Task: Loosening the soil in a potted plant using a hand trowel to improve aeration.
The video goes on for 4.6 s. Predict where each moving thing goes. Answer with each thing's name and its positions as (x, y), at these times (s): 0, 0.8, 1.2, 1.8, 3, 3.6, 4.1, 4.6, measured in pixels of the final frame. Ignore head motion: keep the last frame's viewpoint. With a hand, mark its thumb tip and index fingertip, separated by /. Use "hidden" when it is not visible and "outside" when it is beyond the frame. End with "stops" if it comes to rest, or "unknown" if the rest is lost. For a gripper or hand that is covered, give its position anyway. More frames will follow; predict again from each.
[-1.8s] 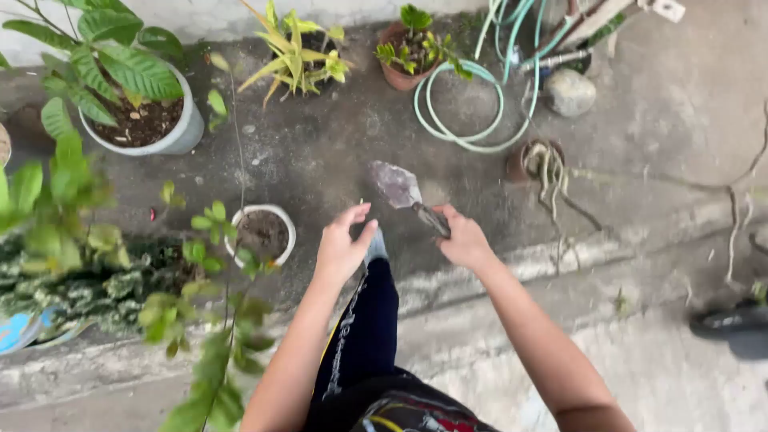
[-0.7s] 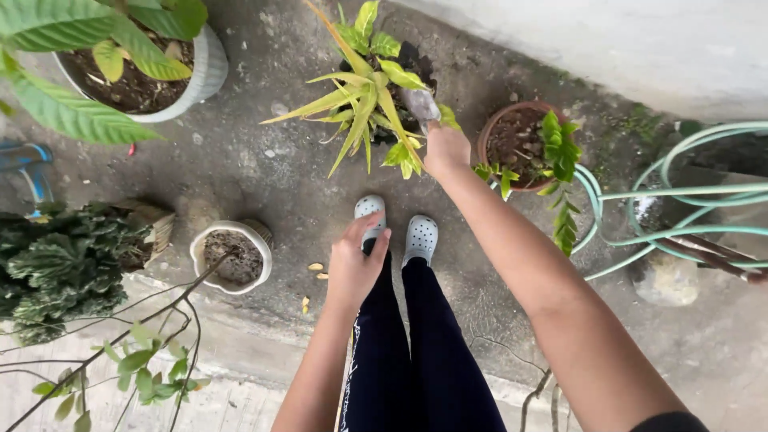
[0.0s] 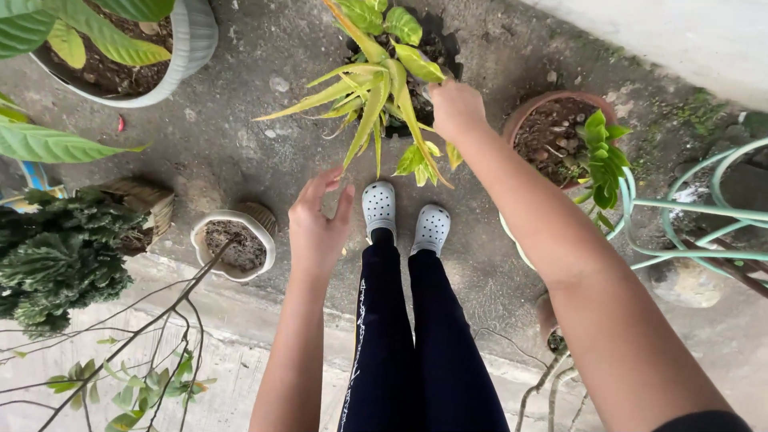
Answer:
metal hand trowel: (432, 86) (430, 93) (426, 99) (429, 102) (413, 97) (411, 95) (417, 101) (414, 103)
large aloe vera plant: (378, 79) (378, 79) (378, 79) (378, 79) (366, 76) (356, 76) (363, 78) (356, 65)
left hand: (351, 190)/(341, 170) (305, 179)/(304, 171) (373, 201)/(380, 195) (437, 189)/(444, 175) (346, 153)/(351, 169) (296, 123)/(305, 131) (295, 121)/(303, 128) (283, 98)/(288, 102)
right hand: (451, 112)/(434, 96) (442, 113)/(438, 85) (437, 121)/(444, 100) (435, 123)/(442, 97) (424, 126)/(426, 96) (425, 128)/(431, 97) (431, 133)/(438, 103) (432, 138)/(430, 114)

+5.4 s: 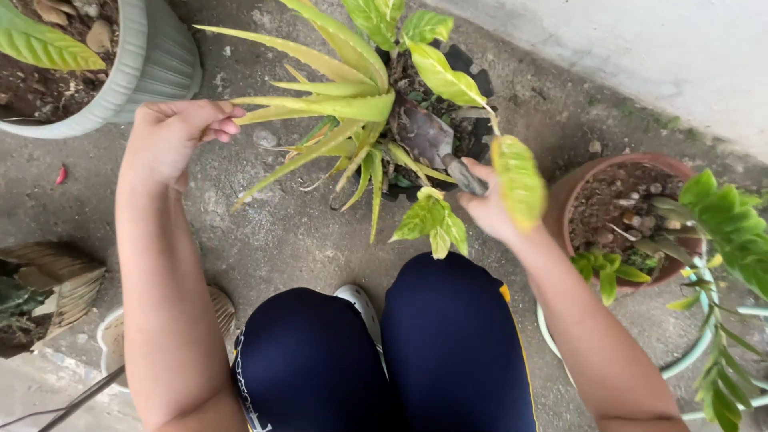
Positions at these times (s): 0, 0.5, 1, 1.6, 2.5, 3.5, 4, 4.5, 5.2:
large aloe vera plant: (358, 96) (355, 96) (358, 98) (358, 95) (349, 96) (344, 96) (342, 94) (339, 92) (336, 90)
left hand: (227, 112)/(237, 115) (233, 133)/(240, 135) (236, 124)/(240, 119) (229, 119)/(233, 112) (221, 136)/(226, 136) (219, 141)/(229, 137) (218, 147)/(227, 142) (212, 148)/(217, 147) (212, 154)/(217, 154)
right hand: (459, 196)/(465, 159) (458, 188)/(458, 155) (457, 192)/(469, 157) (453, 204)/(455, 156) (471, 217)/(475, 169) (462, 166)/(466, 152) (456, 165)/(472, 150) (459, 171)/(475, 141) (451, 161)/(467, 152)

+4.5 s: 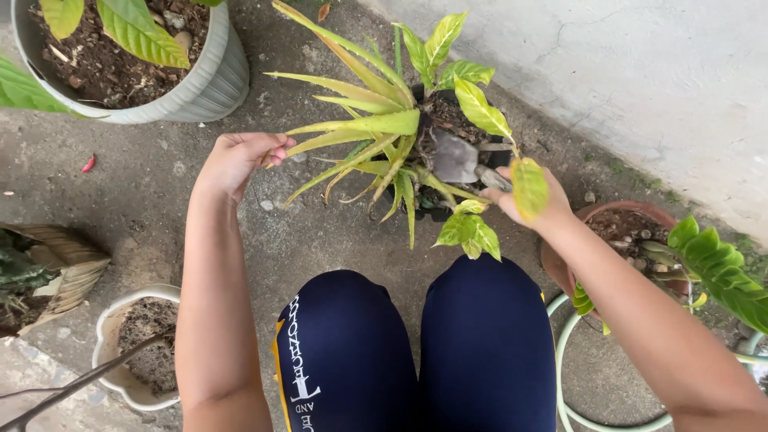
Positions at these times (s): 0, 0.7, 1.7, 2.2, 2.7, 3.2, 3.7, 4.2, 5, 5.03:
metal hand trowel: (463, 164) (453, 165) (479, 162) (457, 160) (467, 165) (479, 171) (471, 168) (469, 169) (450, 164) (450, 164)
large aloe vera plant: (389, 114) (386, 112) (376, 110) (384, 111) (384, 111) (389, 111) (379, 110) (367, 111) (354, 108) (355, 108)
left hand: (287, 139)/(288, 140) (286, 145)/(288, 146) (275, 133)/(276, 133) (297, 130)/(272, 128) (453, 174)/(455, 177) (444, 120)/(446, 123) (427, 113)/(434, 123) (419, 115)/(431, 114) (403, 112)/(426, 116) (403, 112)/(426, 117)
right hand: (487, 192)/(500, 169) (481, 182)/(491, 179) (512, 207)/(519, 181) (471, 201)/(481, 176) (479, 202)/(487, 194) (488, 205)/(485, 190) (485, 201)/(485, 188) (480, 204)/(487, 183) (470, 190)/(479, 166) (469, 191)/(481, 167)

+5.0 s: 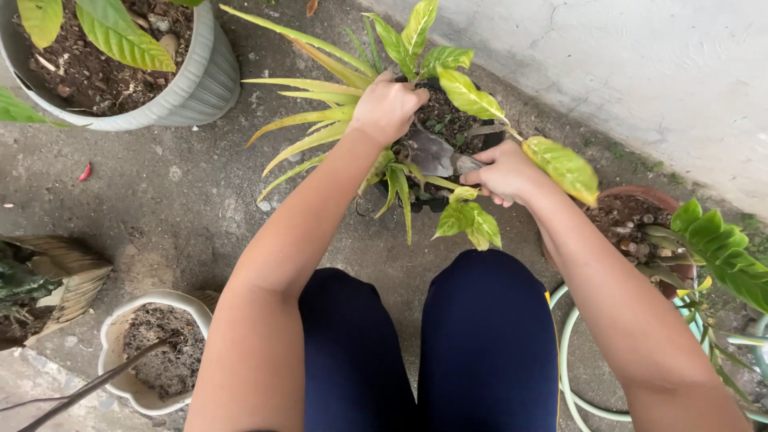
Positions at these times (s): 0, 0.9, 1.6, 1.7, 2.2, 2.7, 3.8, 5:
metal hand trowel: (442, 156) (436, 156) (433, 156) (433, 157) (433, 156) (435, 156) (465, 142) (436, 151)
large aloe vera plant: (343, 103) (327, 119) (267, 135) (253, 141) (242, 205) (269, 150) (254, 149) (254, 149)
left hand: (393, 105)/(416, 109) (375, 101)/(385, 97) (241, 129)/(245, 121) (226, 142)/(230, 135) (221, 207)/(222, 201) (262, 137)/(244, 114) (367, 95)/(375, 86) (341, 97)/(348, 73)
right hand: (462, 182)/(474, 158) (451, 177)/(467, 155) (454, 179)/(466, 156) (454, 179)/(466, 157) (454, 180)/(467, 157) (453, 181)/(468, 158) (506, 191)/(502, 157) (492, 198)/(477, 166)

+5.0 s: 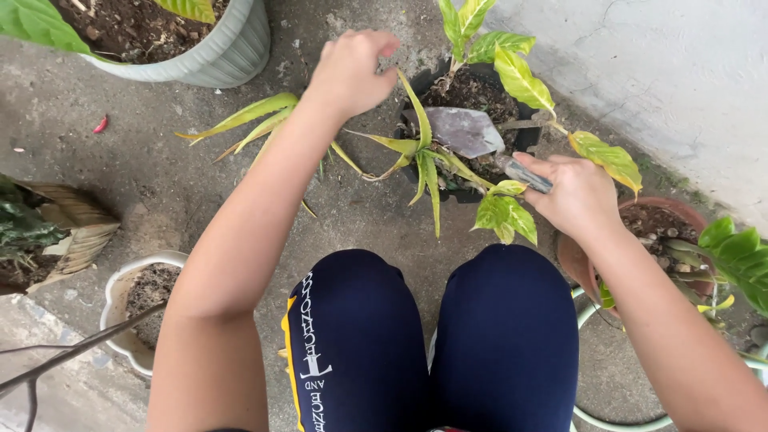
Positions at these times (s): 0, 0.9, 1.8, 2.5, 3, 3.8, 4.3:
metal hand trowel: (475, 138) (479, 140) (493, 158) (473, 146) (493, 152) (476, 147) (485, 182)
left hand: (390, 68)/(399, 44) (420, 106)/(426, 99) (399, 136)/(401, 152) (419, 140)/(414, 150) (416, 136)/(413, 147) (413, 142)/(413, 152) (420, 134)/(417, 144)
right hand: (528, 192)/(516, 158) (525, 194)/(515, 159) (542, 202)/(532, 170) (513, 173)/(513, 170) (543, 188)/(536, 168) (519, 172)/(513, 160) (521, 198)/(516, 179)

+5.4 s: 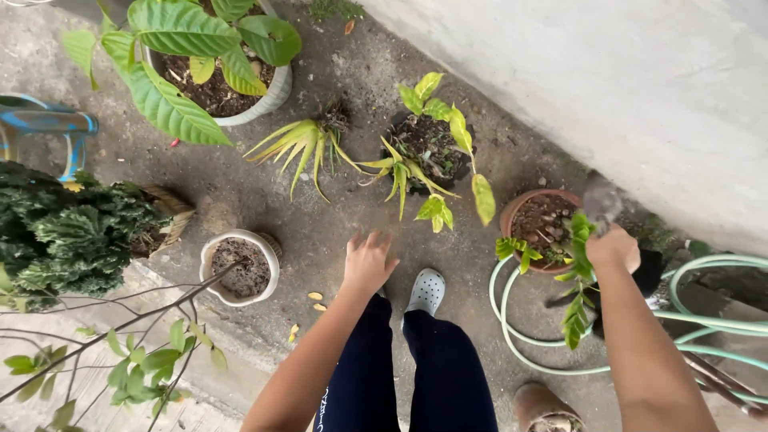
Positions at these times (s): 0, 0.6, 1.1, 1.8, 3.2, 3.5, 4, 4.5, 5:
metal hand trowel: (601, 210) (462, 173) (447, 171) (435, 178) (426, 177) (427, 186) (425, 188) (424, 191) (422, 195)
left hand: (397, 260)/(389, 234) (398, 228)/(391, 213) (375, 173)/(373, 164) (366, 146)/(373, 141) (392, 183)/(388, 180) (392, 182)/(388, 179) stops
right hand: (595, 236)/(600, 239) (489, 223)/(490, 200) (475, 198)/(467, 185) (454, 193)/(461, 184) (439, 192)/(447, 185) (445, 189)/(450, 185) (440, 185)/(447, 192) (437, 193)/(450, 199) (444, 203)/(446, 202)

